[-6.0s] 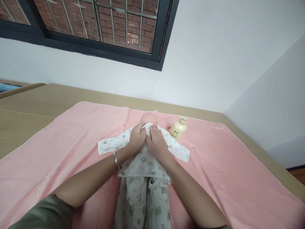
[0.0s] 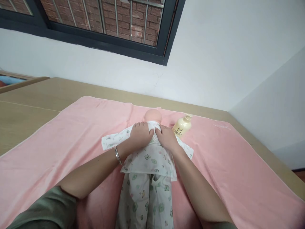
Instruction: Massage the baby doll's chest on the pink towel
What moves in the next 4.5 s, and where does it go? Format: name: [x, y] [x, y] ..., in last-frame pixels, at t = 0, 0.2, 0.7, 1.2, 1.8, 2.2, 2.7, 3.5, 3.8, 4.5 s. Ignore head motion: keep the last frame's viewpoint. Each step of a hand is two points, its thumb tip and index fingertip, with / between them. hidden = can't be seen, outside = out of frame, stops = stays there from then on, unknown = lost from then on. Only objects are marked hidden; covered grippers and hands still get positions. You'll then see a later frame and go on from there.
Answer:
right hand: [156, 127]/[156, 130] [156, 127]/[157, 130] [156, 127]/[156, 130] [156, 127]/[157, 129] [156, 127]/[156, 129] [157, 127]/[162, 122] [156, 128]/[157, 129] [157, 128]/[159, 129] [157, 128]/[157, 130] [157, 129]/[156, 127]

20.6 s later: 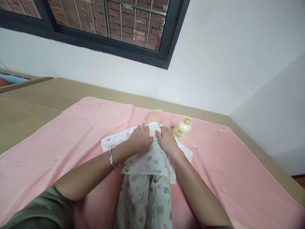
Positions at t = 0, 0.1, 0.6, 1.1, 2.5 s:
baby doll in white patterned pajamas: [151, 153] [149, 153] [150, 153] [149, 152] [149, 147]

